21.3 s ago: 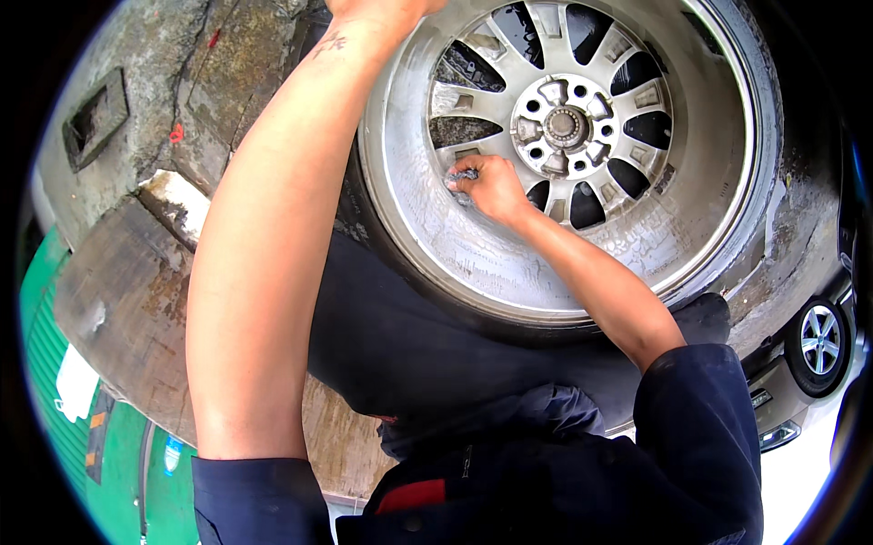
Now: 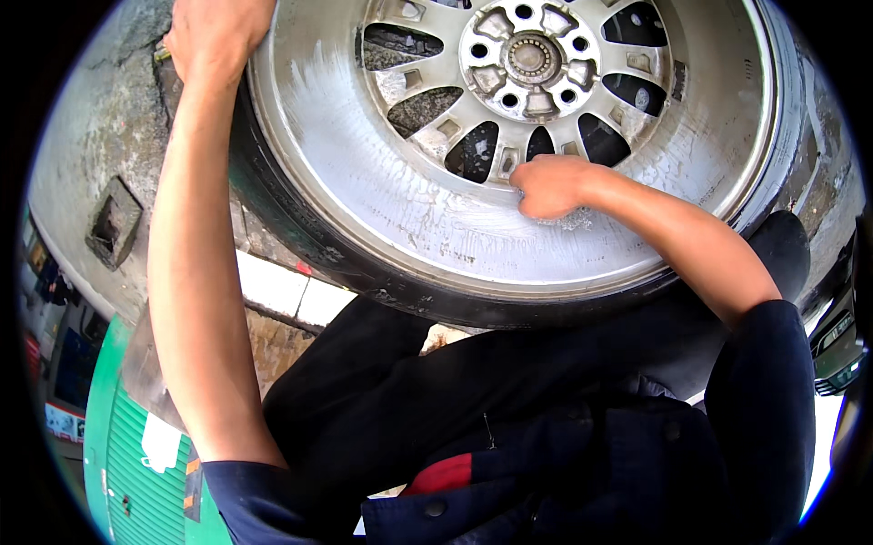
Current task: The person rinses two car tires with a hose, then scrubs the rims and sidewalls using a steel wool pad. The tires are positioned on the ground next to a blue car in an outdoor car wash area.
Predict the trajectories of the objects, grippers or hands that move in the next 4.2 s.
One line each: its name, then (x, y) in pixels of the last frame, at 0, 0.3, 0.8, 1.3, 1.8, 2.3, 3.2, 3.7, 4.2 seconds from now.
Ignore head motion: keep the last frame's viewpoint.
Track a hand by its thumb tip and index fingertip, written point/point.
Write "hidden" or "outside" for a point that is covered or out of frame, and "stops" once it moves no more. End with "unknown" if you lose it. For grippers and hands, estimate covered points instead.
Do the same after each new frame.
steel wool pad: hidden (458, 104) outside (311, 87) outside outside (296, 47) outside (375, 87)
right hand: (531, 204)/(520, 182) (442, 125)/(446, 77) outside (305, 93)/(313, 69) (302, 112)/(318, 93) (301, 6)/outside (279, 53)/(299, 33) outside (365, 104)/(377, 80)

